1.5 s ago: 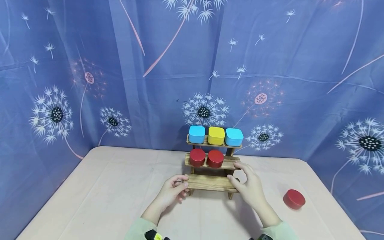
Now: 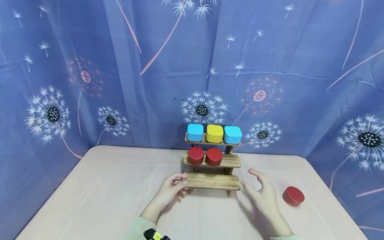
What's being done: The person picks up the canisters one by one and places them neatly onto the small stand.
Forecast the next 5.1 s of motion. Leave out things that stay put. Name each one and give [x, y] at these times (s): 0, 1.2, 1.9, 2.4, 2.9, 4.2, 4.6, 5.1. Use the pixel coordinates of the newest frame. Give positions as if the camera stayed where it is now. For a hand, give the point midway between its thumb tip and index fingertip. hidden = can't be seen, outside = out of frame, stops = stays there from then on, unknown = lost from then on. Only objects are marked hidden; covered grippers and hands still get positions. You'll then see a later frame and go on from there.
right hand: [247, 176] [257, 175] [265, 175] [274, 173] [286, 174] [299, 182] [298, 184] [294, 188]

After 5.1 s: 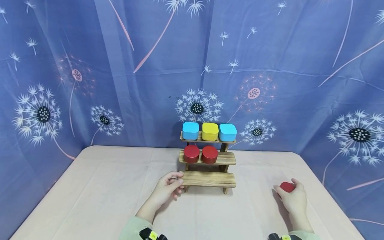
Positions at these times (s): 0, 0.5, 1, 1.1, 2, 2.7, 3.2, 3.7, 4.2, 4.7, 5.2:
round red canister: [287, 189] [287, 190] [286, 189] [286, 188] [283, 185] [281, 183] [279, 182] [277, 181] [274, 181] [272, 179] [270, 178]
right hand: [288, 183] [287, 187] [286, 186] [286, 185] [284, 182] [281, 179] [279, 179] [277, 177] [275, 176] [273, 175] [271, 174]

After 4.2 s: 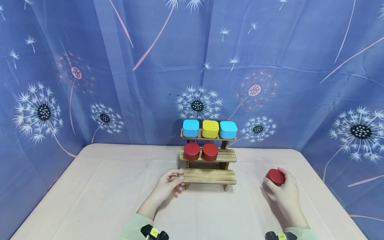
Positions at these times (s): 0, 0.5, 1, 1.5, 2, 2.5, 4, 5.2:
round red canister: [275, 178] [272, 177] [271, 176] [268, 175] [267, 174] [263, 173] [257, 168] [247, 162]
right hand: [275, 174] [273, 172] [271, 171] [269, 170] [267, 170] [264, 169] [257, 164] [246, 159]

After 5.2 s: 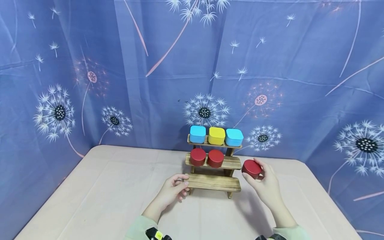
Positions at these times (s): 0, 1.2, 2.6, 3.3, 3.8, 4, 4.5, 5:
round red canister: [252, 169] [239, 164] [236, 162] [234, 161] stops
right hand: [251, 166] [241, 162] [243, 163] [240, 162] stops

